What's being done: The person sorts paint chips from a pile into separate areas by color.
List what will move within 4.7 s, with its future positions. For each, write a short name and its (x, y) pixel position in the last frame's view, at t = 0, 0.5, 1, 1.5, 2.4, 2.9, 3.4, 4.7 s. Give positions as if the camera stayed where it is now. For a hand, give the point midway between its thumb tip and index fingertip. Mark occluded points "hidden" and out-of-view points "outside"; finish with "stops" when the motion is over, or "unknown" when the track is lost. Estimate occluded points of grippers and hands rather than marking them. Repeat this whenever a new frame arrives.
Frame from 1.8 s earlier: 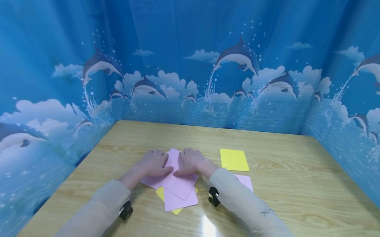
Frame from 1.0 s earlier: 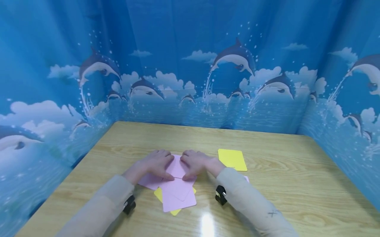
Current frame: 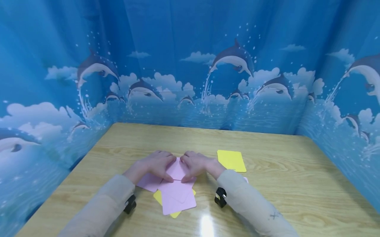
pink paint chip: (177, 169) (178, 170) (178, 169) (181, 165) (200, 164) (216, 170) (229, 179) (236, 191)
left hand: (174, 169) (175, 170) (175, 169) (177, 166) (193, 168) (207, 173) (219, 182) (227, 194)
right hand: (181, 170) (181, 170) (181, 170) (185, 166) (206, 167) (221, 172) (234, 182) (240, 194)

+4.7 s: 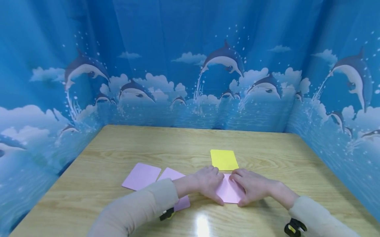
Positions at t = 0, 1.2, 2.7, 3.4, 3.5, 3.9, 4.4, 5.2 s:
pink paint chip: (229, 188) (220, 184) stops
pink paint chip: (171, 176) (171, 176) (168, 186) (169, 185) (168, 185) (168, 184) (169, 183) (175, 176)
left hand: (221, 193) (184, 164) (168, 183) (168, 182) (168, 182) (167, 182) (167, 183) (171, 176)
right hand: (233, 192) (212, 165) (173, 188) (177, 186) (177, 186) (178, 185) (177, 186) (182, 179)

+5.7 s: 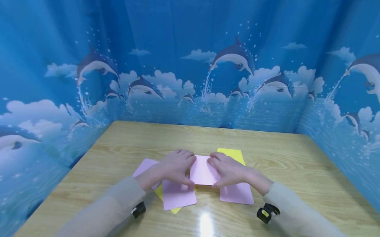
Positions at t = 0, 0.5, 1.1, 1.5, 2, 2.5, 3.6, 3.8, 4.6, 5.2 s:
pink paint chip: (203, 170) (221, 174) (232, 184) (231, 185) (237, 187) stops
pink paint chip: (179, 194) (179, 194) (179, 194) (179, 194) (179, 194) (179, 194) (179, 194) (179, 194) (177, 195) (187, 189)
left hand: (195, 172) (212, 178) (222, 187) (223, 189) (213, 180) unknown
right hand: (210, 173) (227, 180) (236, 187) (236, 190) (229, 181) (214, 177) (183, 192) (182, 192) (180, 193) (193, 189)

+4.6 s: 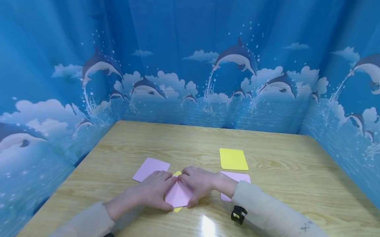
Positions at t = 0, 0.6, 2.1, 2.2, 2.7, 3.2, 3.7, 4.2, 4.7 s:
pink paint chip: (179, 193) (189, 188) (230, 184) (233, 184) (239, 188) (239, 187) (230, 187) stops
left hand: (174, 194) (181, 191) (221, 188) (222, 189) (227, 193) (226, 195) (221, 189) (196, 180) (180, 183)
right hand: (182, 192) (195, 188) (237, 187) (239, 188) (243, 190) (242, 193) (235, 183) (222, 177) (203, 178)

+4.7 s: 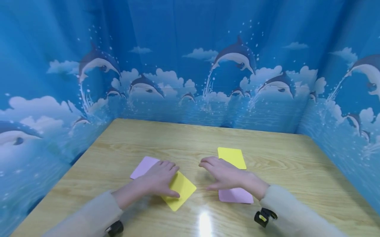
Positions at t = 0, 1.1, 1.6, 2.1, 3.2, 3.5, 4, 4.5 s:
yellow paint chip: (179, 190) (177, 192) (182, 187) (184, 184) (183, 182) (183, 182) (183, 182) (192, 175)
left hand: (178, 182) (173, 190) (177, 190) (177, 187) (177, 185) (176, 185) (177, 184) (183, 179)
right hand: (202, 177) (178, 187) (184, 185) (188, 183) (187, 181) (187, 182) (187, 183) (196, 176)

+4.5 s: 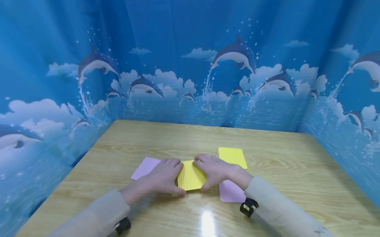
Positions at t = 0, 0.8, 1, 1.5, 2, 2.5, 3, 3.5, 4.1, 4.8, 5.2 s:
yellow paint chip: (191, 176) (221, 164) (228, 160) (233, 155) (234, 156) (234, 156) (235, 159) stops
left hand: (183, 179) (207, 166) (212, 161) (221, 157) (224, 158) (226, 158) (223, 156) (208, 150) (187, 156) (161, 163) (151, 168)
right hand: (196, 176) (221, 164) (227, 161) (232, 157) (234, 157) (235, 158) (235, 153) (226, 152) (209, 155) (189, 156) (178, 162)

